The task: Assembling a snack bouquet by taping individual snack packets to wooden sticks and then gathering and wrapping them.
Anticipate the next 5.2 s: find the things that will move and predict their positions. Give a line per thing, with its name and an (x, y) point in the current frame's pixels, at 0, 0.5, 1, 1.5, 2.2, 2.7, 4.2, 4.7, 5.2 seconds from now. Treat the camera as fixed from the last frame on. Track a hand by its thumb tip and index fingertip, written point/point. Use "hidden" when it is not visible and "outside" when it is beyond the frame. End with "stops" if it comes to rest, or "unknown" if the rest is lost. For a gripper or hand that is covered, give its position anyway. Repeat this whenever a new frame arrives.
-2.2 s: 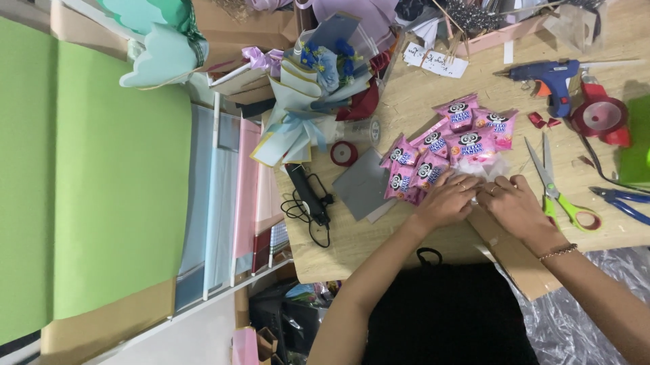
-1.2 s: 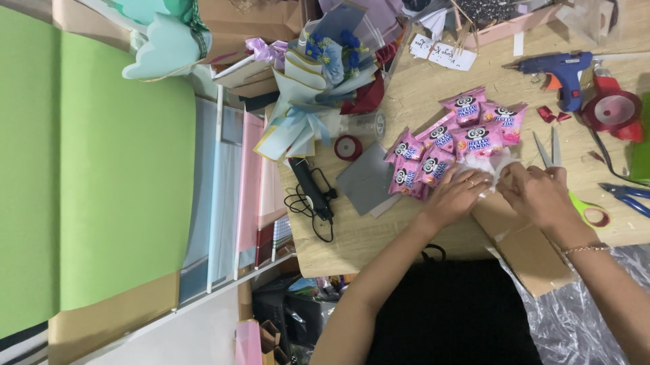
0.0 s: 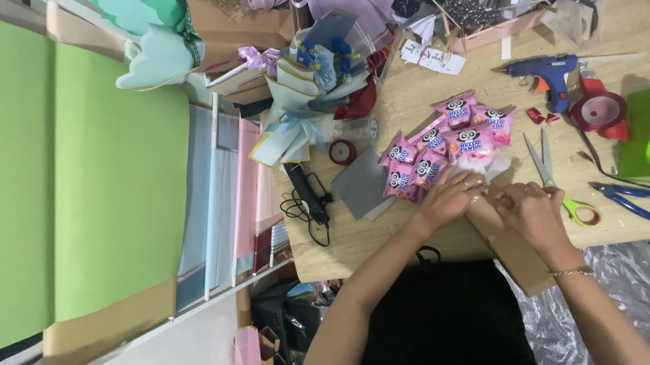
left hand: (463, 199)/(487, 189) (470, 197)/(487, 188) (471, 196)/(487, 190) (468, 198)/(484, 196) (470, 202)/(483, 196) (461, 195)/(482, 193) (473, 214)/(489, 202) (573, 204)/(582, 200) outside
right hand: (491, 204)/(505, 208) (492, 188)/(502, 186) (496, 184)/(501, 185) (498, 180)/(512, 165) (490, 202)/(500, 179) (491, 190)/(492, 183) outside outside outside

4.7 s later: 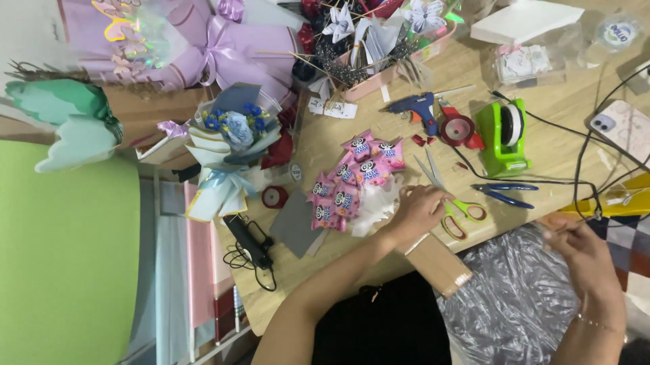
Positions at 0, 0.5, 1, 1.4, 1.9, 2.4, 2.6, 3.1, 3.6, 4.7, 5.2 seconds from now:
strip of clear tape: hidden (539, 225) (537, 242) (478, 252) (393, 229) (390, 224) (390, 224) (391, 221) (393, 220) hidden hidden
left hand: (446, 204)/(453, 200) (530, 171)/(525, 183) (525, 181)/(524, 187) (423, 258)/(430, 253) (376, 240)/(376, 238) (374, 237)/(374, 234) (372, 236)/(374, 234) (379, 237)/(380, 234) (380, 234)/(378, 233) (383, 225)/(384, 224) (385, 223)/(388, 229)
right hand: (545, 234)/(549, 225) (556, 282)/(559, 287) (553, 290)/(554, 275) (527, 250)/(522, 251) (407, 222)/(427, 218) (404, 215)/(421, 218) (405, 217)/(422, 219) (401, 212)/(418, 214) (401, 206)/(415, 206) (395, 203)/(407, 204) (398, 201)/(407, 202)

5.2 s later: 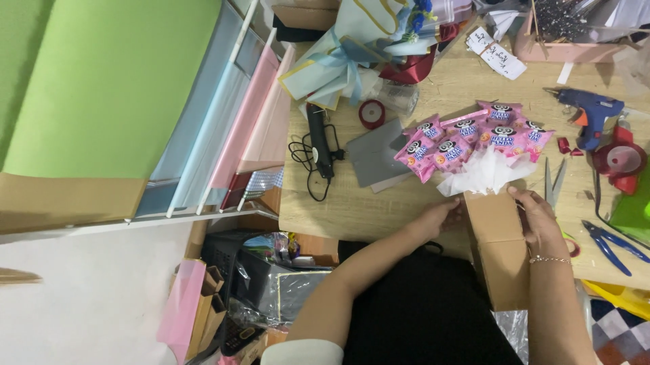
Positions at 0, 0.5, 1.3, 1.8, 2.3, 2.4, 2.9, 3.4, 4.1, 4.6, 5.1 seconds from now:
pink snack bouquet with white ruffle and cardboard handle: (479, 158) (476, 159) (477, 161) (480, 162) (495, 152) (502, 144) (545, 109) (554, 129) (539, 125) (511, 139) (507, 113)
left hand: (461, 199)/(461, 205) (459, 195)/(464, 197) (475, 199)/(473, 183) (475, 205)/(474, 190) (479, 203)/(486, 189) (479, 197)/(478, 177) (478, 158)/(491, 150) (475, 174)/(481, 155) (451, 179)/(462, 157) (439, 175)/(446, 149) (456, 165)/(447, 147)
right hand: (509, 188)/(513, 193) (506, 187)/(514, 195) (544, 190)/(527, 179) (529, 193)/(530, 187) (523, 193)/(527, 179) (528, 189)/(533, 176) (544, 167)/(562, 142) (566, 157)/(570, 135) outside (577, 188)/(590, 158) (603, 177)/(612, 170)

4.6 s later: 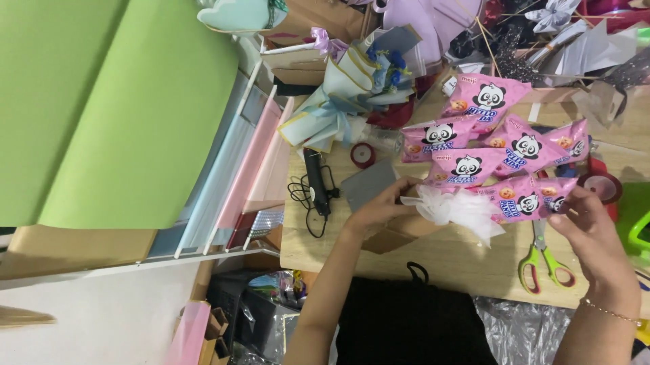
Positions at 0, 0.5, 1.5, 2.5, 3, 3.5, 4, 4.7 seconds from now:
pink snack bouquet with white ruffle and cardboard handle: (485, 172) (475, 151) (502, 166) (520, 156) (524, 158) (516, 168) (509, 163) (514, 152)
left hand: (421, 208)/(427, 184) (432, 198)/(426, 182) (452, 216)/(454, 186) (373, 156)/(385, 138) (387, 163)/(394, 147) (443, 201)/(443, 178) (448, 210)/(455, 198) (396, 221)/(403, 211)
right hand: (550, 216)/(560, 187) (574, 204)/(582, 197) (471, 224)/(475, 213) (546, 220)/(550, 199) (517, 211)/(527, 190) (506, 208)/(502, 189) (501, 203)/(507, 201) (495, 261)/(495, 252)

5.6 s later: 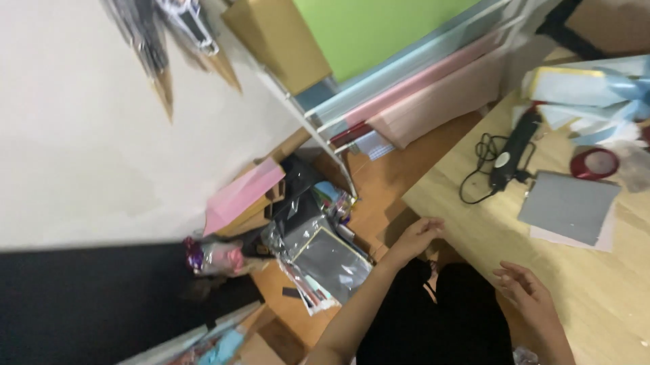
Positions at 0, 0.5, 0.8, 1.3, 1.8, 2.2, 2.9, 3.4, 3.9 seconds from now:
left hand: (439, 230)/(444, 222) (408, 244)/(408, 235) (404, 269)/(403, 261) (366, 287)/(366, 276) (334, 281)/(340, 270) (279, 330)/(281, 315) (236, 363)/(243, 354) (293, 329)/(300, 325) (325, 292)/(327, 297)
right hand: (505, 277)/(501, 266) (480, 248)/(473, 242) (465, 229)/(459, 223) (410, 256)/(404, 250) (417, 283)/(415, 273) (437, 301)/(435, 292) outside (359, 344)/(362, 343) (368, 282)/(376, 274)

